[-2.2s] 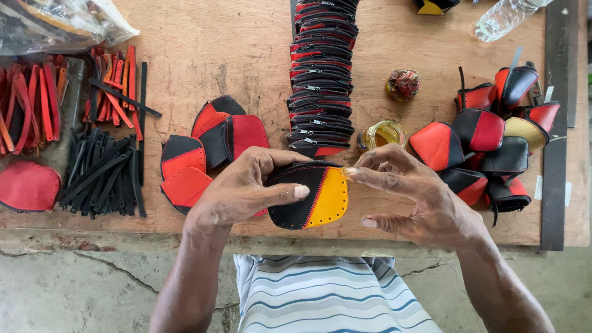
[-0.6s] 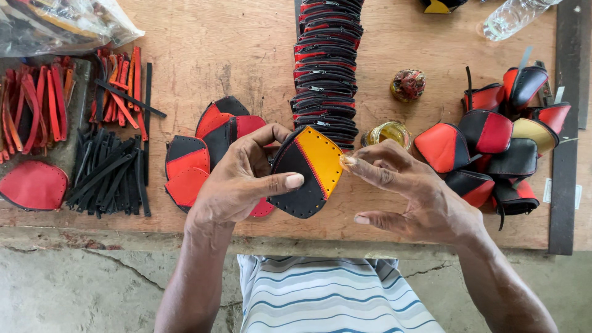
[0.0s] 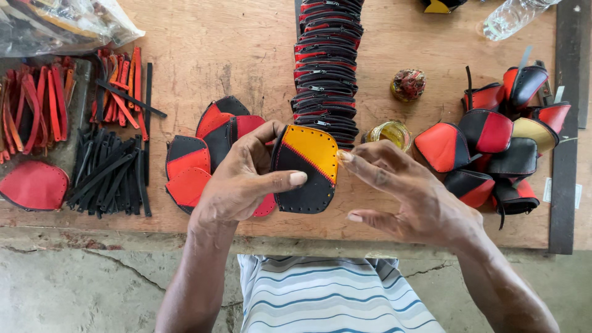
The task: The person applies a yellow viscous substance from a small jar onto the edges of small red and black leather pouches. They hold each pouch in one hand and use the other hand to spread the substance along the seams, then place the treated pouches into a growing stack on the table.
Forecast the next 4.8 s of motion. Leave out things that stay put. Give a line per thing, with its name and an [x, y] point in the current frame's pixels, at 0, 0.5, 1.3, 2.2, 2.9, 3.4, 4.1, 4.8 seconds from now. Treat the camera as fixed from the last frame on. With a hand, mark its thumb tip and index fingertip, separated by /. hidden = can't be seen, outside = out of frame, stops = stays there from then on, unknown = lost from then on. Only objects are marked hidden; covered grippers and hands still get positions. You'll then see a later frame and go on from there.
black and yellow leather pouch: [305, 169] [298, 163] [286, 146] [284, 138] [281, 136] [297, 155] [289, 149] [299, 190]
left hand: [302, 180]/[302, 138] [294, 172]/[296, 128] [288, 155]/[291, 123] [289, 145]/[285, 113] [286, 144]/[280, 107] [297, 163]/[294, 120] [286, 156]/[281, 120] [281, 184]/[277, 165]
right hand: [354, 222]/[342, 157] [357, 232]/[342, 190] [346, 213]/[329, 172] [354, 184]/[330, 154] [335, 206]/[310, 189] [355, 183]/[337, 167] [348, 224]/[322, 212] [370, 217]/[369, 192]

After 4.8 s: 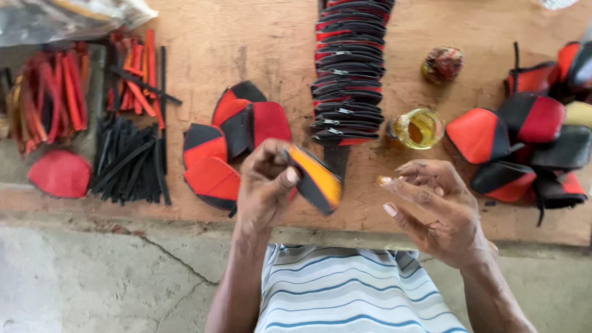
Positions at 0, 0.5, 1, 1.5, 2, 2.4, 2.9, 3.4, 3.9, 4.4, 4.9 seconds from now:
black and yellow leather pouch: [314, 179] [357, 161] [361, 149] [355, 146] [341, 151] stops
crimson and black leather pouch: [290, 192] [290, 192] [290, 192] [290, 192] [290, 192] [290, 192] [284, 188] [300, 207] [354, 202] [359, 205] [340, 211]
left hand: [295, 174]/[290, 153] [359, 164]/[362, 154] [366, 158]/[365, 144] [360, 156]/[358, 139] [334, 164]/[322, 132] [291, 193]/[260, 158] [283, 187]/[276, 172] [308, 225]/[310, 195] [351, 210]/[359, 185] [364, 212]/[362, 188] [344, 213]/[354, 195]
right hand: [390, 208]/[391, 182] [420, 196]/[428, 169] [430, 191]/[438, 162] [423, 192]/[432, 164] [402, 195]/[409, 167] [386, 191]/[389, 161] [425, 177]/[425, 138] [438, 167]/[438, 135] [507, 177]/[589, 125] [384, 224]/[410, 152] [378, 253]/[371, 187]

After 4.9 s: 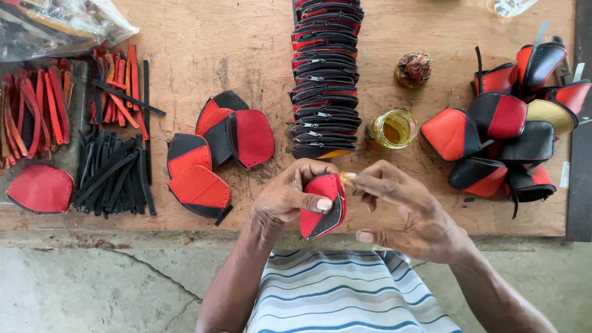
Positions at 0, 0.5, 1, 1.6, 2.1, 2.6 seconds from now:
crimson and black leather pouch: [323, 205] [320, 208] [315, 210] [314, 198] [342, 199] [336, 197]
left hand: [327, 208]/[337, 191] [326, 213]/[333, 194] [325, 219]/[328, 199] [314, 204]/[323, 180] [334, 210]/[346, 183] [329, 207]/[344, 177]
right hand: [360, 244]/[349, 180] [356, 230]/[347, 188] [361, 203]/[341, 169] [385, 205]/[373, 179] [398, 164]/[394, 131] [446, 160]/[469, 128]

